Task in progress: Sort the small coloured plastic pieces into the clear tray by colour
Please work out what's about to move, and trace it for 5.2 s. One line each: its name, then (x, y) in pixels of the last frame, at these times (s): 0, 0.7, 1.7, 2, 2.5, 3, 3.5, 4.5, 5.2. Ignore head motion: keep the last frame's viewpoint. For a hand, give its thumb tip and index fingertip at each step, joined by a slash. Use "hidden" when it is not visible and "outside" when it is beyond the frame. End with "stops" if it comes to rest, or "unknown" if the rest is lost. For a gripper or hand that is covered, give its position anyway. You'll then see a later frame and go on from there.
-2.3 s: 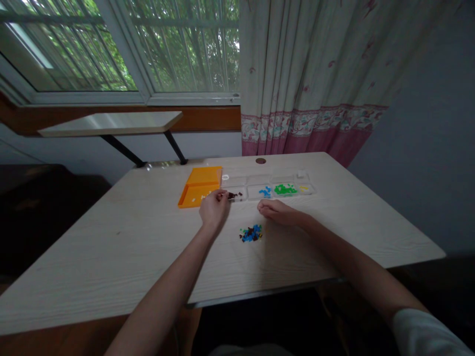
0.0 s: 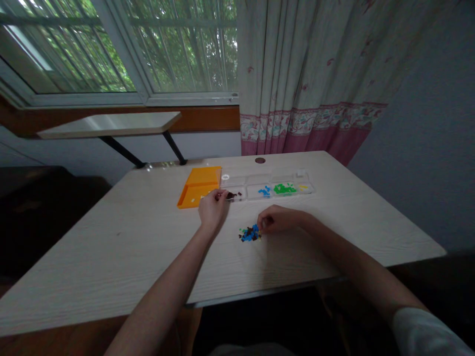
small yellow plastic piece: (259, 232) (256, 213) (254, 210) (258, 203) (263, 197) (288, 186) (305, 184) hidden hidden
small blue plastic piece: hidden hidden hidden hidden hidden hidden (253, 225) (254, 205) (270, 190)
left hand: (227, 192)/(225, 194) (252, 216)/(254, 216) (249, 214)/(251, 213) (254, 215)/(252, 214) (256, 225)/(257, 226) (255, 224)/(256, 226) (247, 225)/(256, 227) (254, 205)/(254, 207) (255, 222)/(255, 225)
right hand: (263, 233)/(261, 232) (258, 216)/(258, 215) (256, 214)/(256, 212) (260, 205)/(260, 204) (265, 199)/(264, 199) (290, 187)/(290, 187) (308, 183)/(307, 184) (257, 208)/(255, 207) (272, 192)/(271, 190)

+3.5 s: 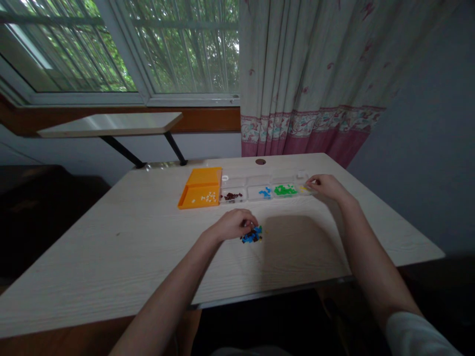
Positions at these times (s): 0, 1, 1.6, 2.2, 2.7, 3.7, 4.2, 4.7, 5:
small blue plastic piece: (253, 226) (255, 206) (271, 192) hidden hidden hidden hidden hidden hidden
small blue plastic piece: hidden hidden hidden hidden (255, 206) (258, 202) (271, 193) hidden hidden
left hand: (248, 227)/(257, 228) (255, 207)/(254, 209) (255, 224)/(255, 226) (257, 224)/(257, 225) (255, 209)/(253, 207) (255, 212)/(254, 208) (251, 226)/(254, 228) (252, 218)/(253, 219) (252, 211)/(253, 213)
right hand: (308, 185)/(307, 186) (257, 209)/(256, 208) (273, 193)/(271, 192) (273, 190)/(273, 189) (260, 205)/(257, 203) (261, 204)/(260, 201) (272, 194)/(270, 191) stops

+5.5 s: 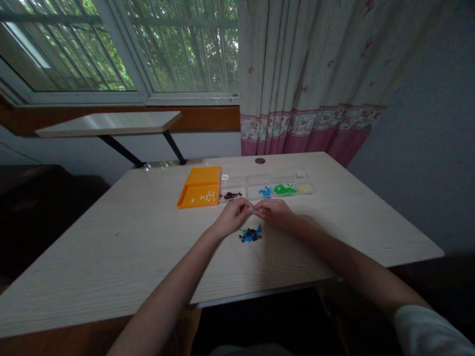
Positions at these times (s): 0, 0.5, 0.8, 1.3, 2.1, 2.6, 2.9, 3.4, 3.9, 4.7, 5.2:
small blue plastic piece: (253, 209) (254, 208) (254, 208) (274, 186) (270, 188) hidden hidden hidden hidden hidden hidden
small green plastic piece: hidden hidden hidden hidden hidden (250, 218) (252, 217) (253, 213) (267, 194) (280, 184) hidden
small green plastic piece: hidden hidden hidden hidden hidden hidden hidden hidden (241, 230) (243, 224) (253, 207)
left hand: (252, 209)/(252, 212) (252, 208)/(251, 212) (252, 208)/(251, 212) (254, 225)/(261, 227) (248, 221)/(250, 221) (249, 220)/(248, 217) (249, 217)/(249, 219) (252, 213)/(253, 214) (239, 228)/(239, 228) (237, 226)/(241, 228) (252, 207)/(251, 207)
right hand: (255, 213)/(254, 211) (256, 211)/(255, 209) (256, 211)/(255, 210) (275, 188)/(274, 187) (273, 189)/(271, 188) (268, 196)/(265, 195) (258, 215)/(255, 216) (256, 216)/(255, 214) (270, 198)/(268, 196) (282, 187)/(280, 184) (267, 198)/(265, 197)

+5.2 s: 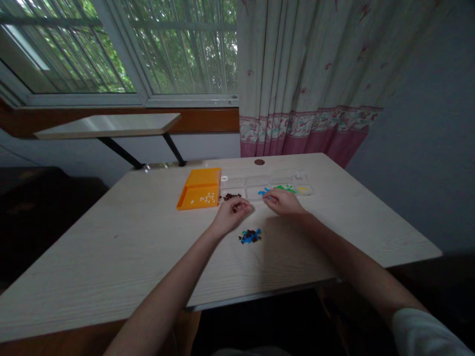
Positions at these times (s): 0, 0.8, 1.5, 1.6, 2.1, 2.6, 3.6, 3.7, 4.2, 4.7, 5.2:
small green plastic piece: (252, 209) (253, 208) (268, 195) (270, 193) (273, 188) (283, 185) hidden hidden hidden hidden hidden
small blue plastic piece: hidden hidden (258, 231) (257, 231) (250, 220) (251, 219) (253, 214) (253, 214) (257, 206) (264, 195) (267, 193)
left hand: (251, 209)/(250, 208) (253, 210)/(250, 209) (249, 226)/(261, 230) (248, 224)/(260, 229) (248, 220)/(249, 220) (248, 220)/(249, 220) (250, 216)/(251, 215) (251, 216)/(252, 215) (247, 218)/(248, 217) (240, 232)/(241, 232) (242, 224)/(242, 226)
right hand: (266, 200)/(264, 198) (256, 210)/(255, 209) (270, 196)/(267, 195) (271, 195)/(269, 194) (276, 190)/(273, 190) (284, 184)/(283, 185) (257, 219)/(254, 216) (256, 218)/(254, 215) (260, 207)/(259, 205) (267, 197)/(265, 193) (269, 194)/(267, 191)

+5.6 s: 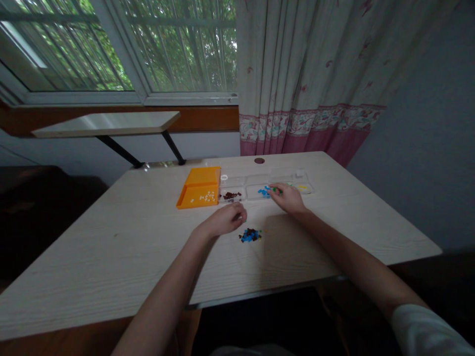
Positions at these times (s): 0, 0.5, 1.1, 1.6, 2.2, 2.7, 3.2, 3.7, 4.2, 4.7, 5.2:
small green plastic piece: (245, 220) (251, 207) (253, 209) (260, 202) (267, 193) (282, 185) (281, 183) hidden hidden hidden hidden
small green plastic piece: hidden hidden hidden hidden (247, 229) (252, 215) (253, 208) (252, 209) (255, 208) (267, 189) (276, 183)
left hand: (242, 220)/(245, 223) (250, 207)/(250, 211) (251, 209)/(250, 212) (251, 221)/(252, 222) (245, 232)/(249, 232) (250, 216)/(250, 218) (249, 207)/(250, 211) (250, 208)/(250, 213) (251, 211)/(253, 214) (269, 235)/(268, 234) (265, 223)/(267, 225)
right hand: (270, 191)/(269, 188) (255, 211)/(253, 208) (256, 213)/(253, 211) (263, 203)/(261, 204) (270, 196)/(268, 195) (284, 186)/(282, 186) (283, 184)/(282, 184) (255, 212)/(255, 210) (259, 209)/(257, 209) (272, 192)/(270, 190) (279, 186)/(277, 184)

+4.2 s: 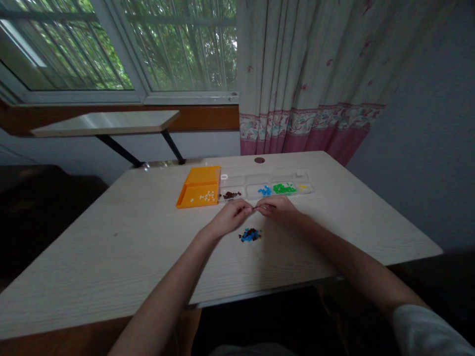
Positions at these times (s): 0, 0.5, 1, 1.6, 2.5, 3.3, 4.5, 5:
small green plastic piece: (255, 208) (267, 188) (276, 183) (283, 182) hidden hidden hidden hidden
small brown plastic piece: hidden hidden hidden hidden hidden (253, 201) (228, 194) hidden
left hand: (251, 210)/(253, 213) (269, 234)/(268, 234) (265, 223)/(267, 225) (255, 204)/(254, 206) (251, 219)/(255, 221) (251, 204)/(251, 203) (226, 194)/(225, 194) (238, 203)/(240, 202)
right hand: (259, 209)/(257, 208) (272, 191)/(270, 189) (279, 185)/(277, 183) (285, 183)/(283, 182) (277, 186)/(276, 186) (255, 199)/(254, 200) (259, 218)/(255, 219) (257, 206)/(254, 206)

